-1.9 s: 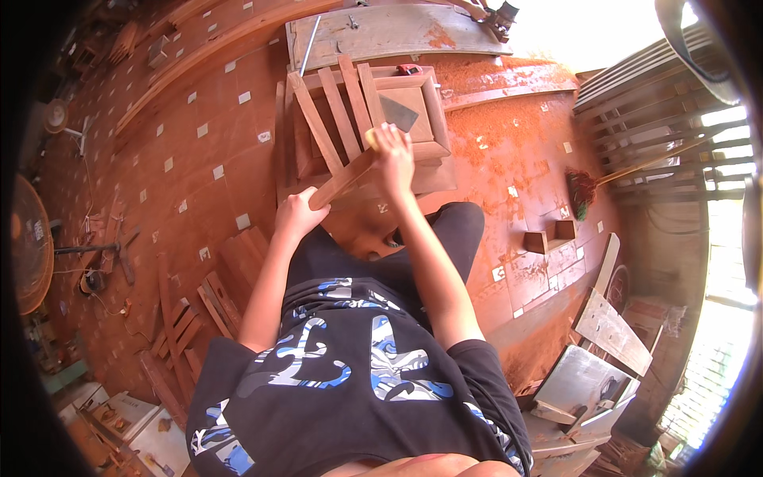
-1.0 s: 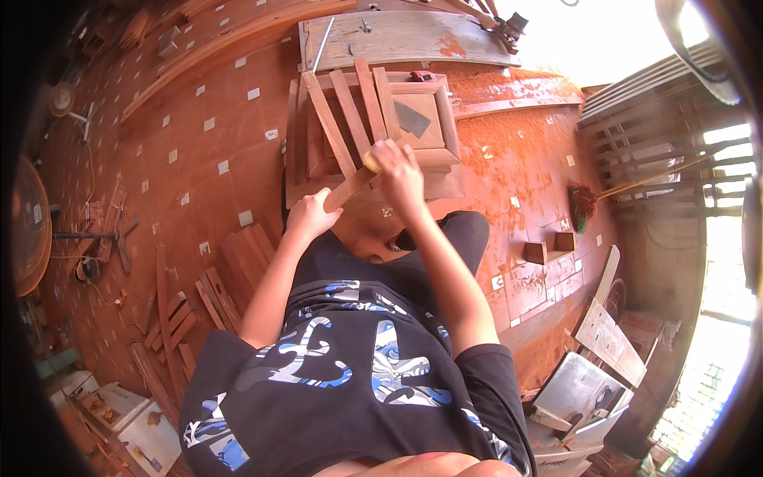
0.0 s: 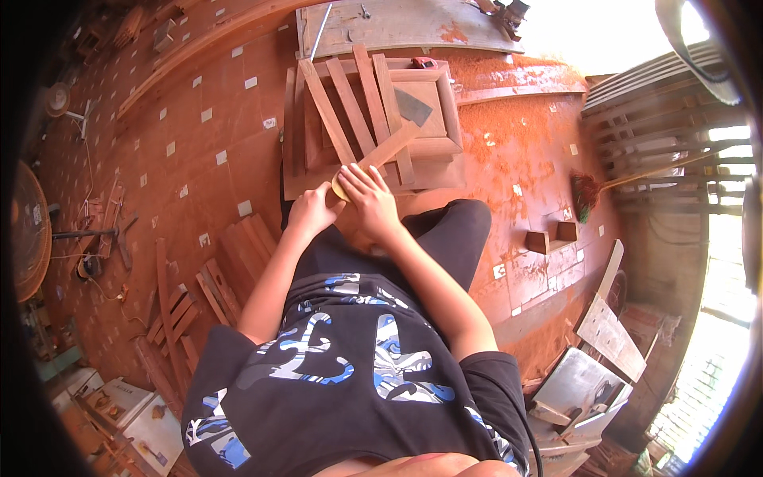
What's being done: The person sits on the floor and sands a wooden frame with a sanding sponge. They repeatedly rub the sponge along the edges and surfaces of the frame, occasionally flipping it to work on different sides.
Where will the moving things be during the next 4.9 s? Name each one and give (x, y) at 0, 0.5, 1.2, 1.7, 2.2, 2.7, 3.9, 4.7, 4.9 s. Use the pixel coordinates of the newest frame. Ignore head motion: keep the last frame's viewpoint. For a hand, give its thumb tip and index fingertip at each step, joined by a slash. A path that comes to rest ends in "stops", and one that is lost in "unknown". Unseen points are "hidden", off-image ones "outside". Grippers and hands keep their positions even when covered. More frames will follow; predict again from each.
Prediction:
wooden slat: (373, 160) (372, 160) (369, 162) (371, 159) (371, 162) (371, 166) (371, 166) (358, 177) (357, 178)
round yellow sanding pad: (345, 187) (335, 194) (380, 149) (355, 178) (412, 127) (455, 162) (455, 153) (408, 144) (407, 146)
left hand: (342, 206)/(330, 186) (344, 201)/(333, 187) (344, 202)/(329, 193) (343, 204)/(329, 197) (339, 204)/(326, 197) (341, 205)/(330, 195) (344, 197)/(334, 189) (323, 220)/(311, 209) (320, 221)/(308, 209)
right hand: (353, 198)/(341, 176) (337, 210)/(331, 184) (391, 156)/(379, 136) (366, 186)/(351, 167) (411, 142)/(413, 119) (447, 170)/(455, 149) (455, 157)/(458, 144) (401, 159)/(404, 140) (394, 168)/(396, 142)

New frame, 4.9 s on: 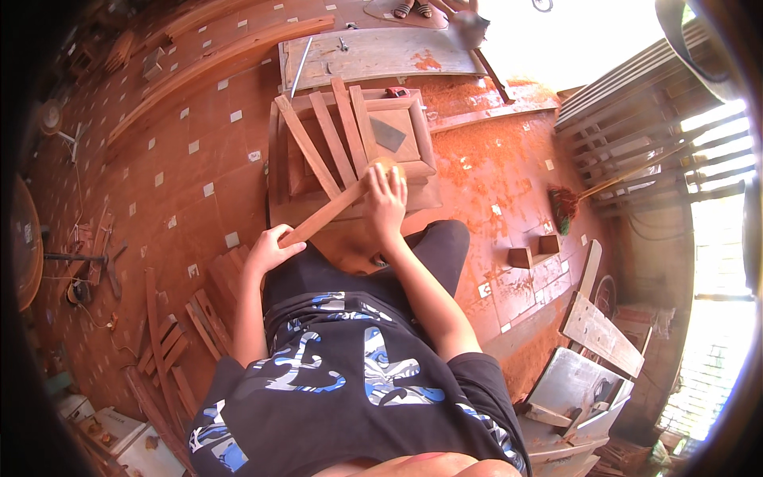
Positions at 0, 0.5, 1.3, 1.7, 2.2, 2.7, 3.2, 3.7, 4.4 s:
wooden slat: (337, 205) (347, 201) (346, 195) (344, 198) (352, 191) stops
round yellow sanding pad: (383, 172) (323, 212) (372, 162) (356, 178) (335, 201) (331, 198) (338, 203) (350, 187) (320, 206)
left hand: (305, 246)/(293, 236) (307, 242)/(301, 238) (313, 221)/(312, 224) (311, 221)/(311, 227) (309, 221)/(311, 227) (309, 223)/(311, 230) (309, 220)/(310, 227) (306, 216)/(310, 225) (294, 212)/(308, 225)
right hand: (372, 193)/(372, 169) (331, 226)/(324, 214) (369, 175)/(360, 152) (364, 189)/(349, 170) (344, 214)/(332, 192) (342, 212)/(324, 199) (347, 218)/(329, 201) (353, 200)/(343, 179) (328, 217)/(319, 196)

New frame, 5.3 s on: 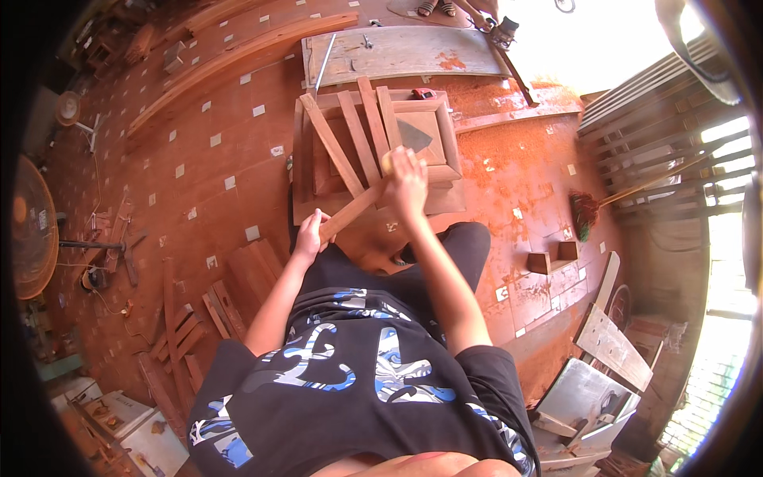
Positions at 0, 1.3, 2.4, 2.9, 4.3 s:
round yellow sanding pad: (393, 163) (379, 190) (391, 192) (400, 180) (350, 211)
right hand: (394, 176)/(396, 150) (367, 208)/(366, 199) (391, 204)/(391, 179) (397, 194)/(392, 172) (356, 221)/(346, 206)

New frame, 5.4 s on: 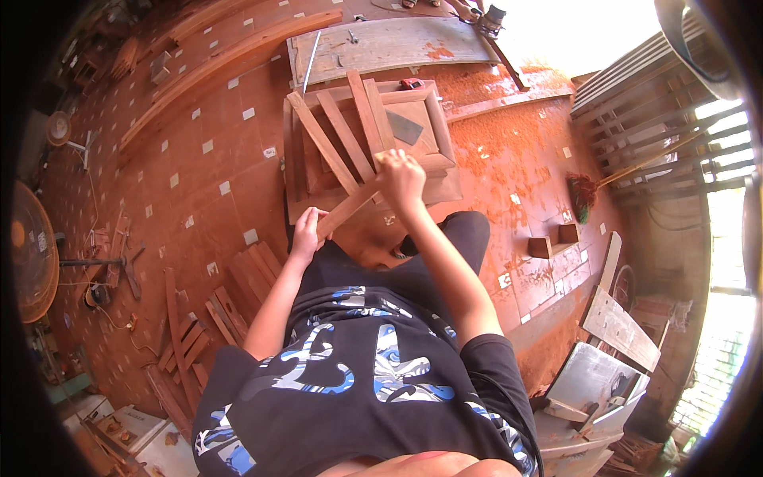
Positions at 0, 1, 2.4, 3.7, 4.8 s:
round yellow sanding pad: (386, 162) (378, 177) (348, 202) (351, 196) (425, 144)
right hand: (384, 163)/(384, 159) (383, 194)/(375, 168) (361, 214)/(347, 195) (363, 208)/(351, 191) (425, 156)/(425, 140)

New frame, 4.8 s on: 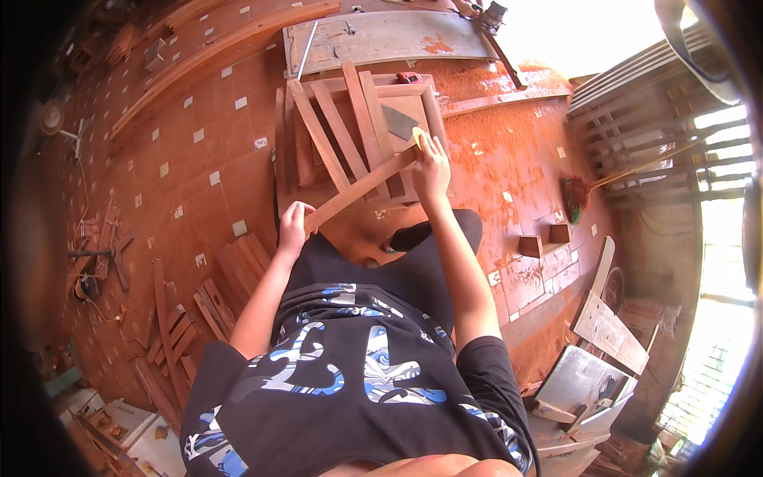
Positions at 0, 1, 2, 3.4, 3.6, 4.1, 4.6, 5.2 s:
wooden slat: (362, 186) (359, 180) (346, 175) stops
round yellow sanding pad: (420, 140) (425, 138) (381, 159) (384, 133) (377, 140) (371, 143) (355, 159) (365, 154)
left hand: (300, 203)/(313, 213) (295, 202)/(313, 206) (288, 202)/(303, 208) (290, 204)/(308, 193) stops
right hand: (419, 151)/(420, 135) (420, 144)/(423, 124) (383, 177)/(380, 157) (392, 147)/(384, 126) (383, 152)/(380, 130) (378, 158)/(369, 139) (367, 169)/(357, 154) (378, 166)/(366, 149)

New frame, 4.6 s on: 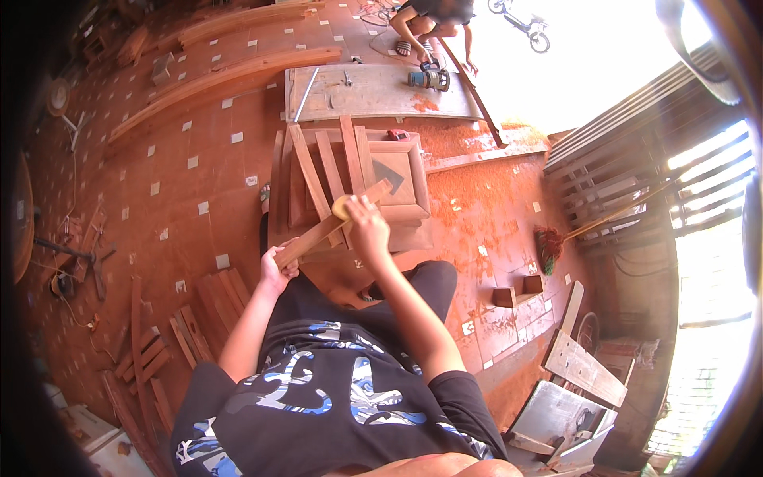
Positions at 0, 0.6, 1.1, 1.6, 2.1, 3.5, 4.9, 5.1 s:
round yellow sanding pad: (346, 207) (356, 203) (330, 223) (308, 246) (333, 216) (309, 242) (341, 220) (355, 206)
right hand: (356, 217)/(348, 203) (366, 216)/(357, 199) (341, 231)/(333, 214) (316, 258)/(310, 238) (340, 230)/(338, 208) (317, 254)/(310, 237) (353, 230)/(346, 216) (358, 218)/(358, 199)

